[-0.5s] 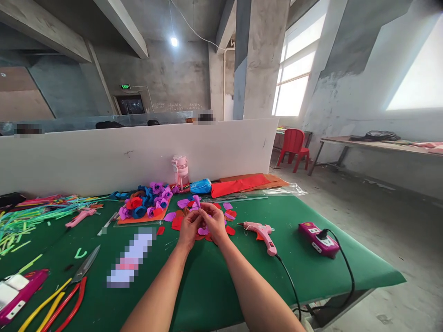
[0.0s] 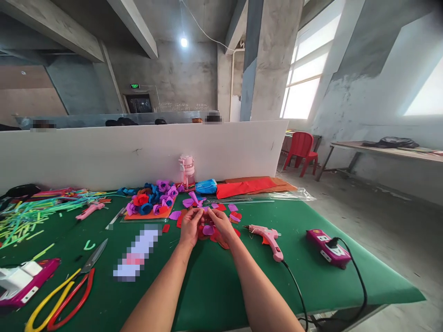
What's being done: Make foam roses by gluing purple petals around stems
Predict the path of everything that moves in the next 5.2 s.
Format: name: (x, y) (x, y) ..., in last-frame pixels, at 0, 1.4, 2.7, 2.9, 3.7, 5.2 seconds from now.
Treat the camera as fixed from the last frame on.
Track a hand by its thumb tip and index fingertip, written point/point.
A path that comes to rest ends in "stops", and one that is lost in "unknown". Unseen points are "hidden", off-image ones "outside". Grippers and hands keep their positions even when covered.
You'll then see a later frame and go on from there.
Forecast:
purple foam rose bud: (197, 202) (196, 203) (201, 209) stops
pink hot glue gun with black cord: (268, 236) (268, 236) (236, 214) (232, 212) (229, 213) (228, 213)
left hand: (204, 211)/(203, 211) (204, 211)/(204, 209) (208, 216)/(210, 215) stops
right hand: (208, 209)/(204, 217) (273, 223)/(269, 221) (233, 223)/(233, 226) (227, 224)/(229, 223) (225, 226)/(227, 216) (226, 225)/(227, 213)

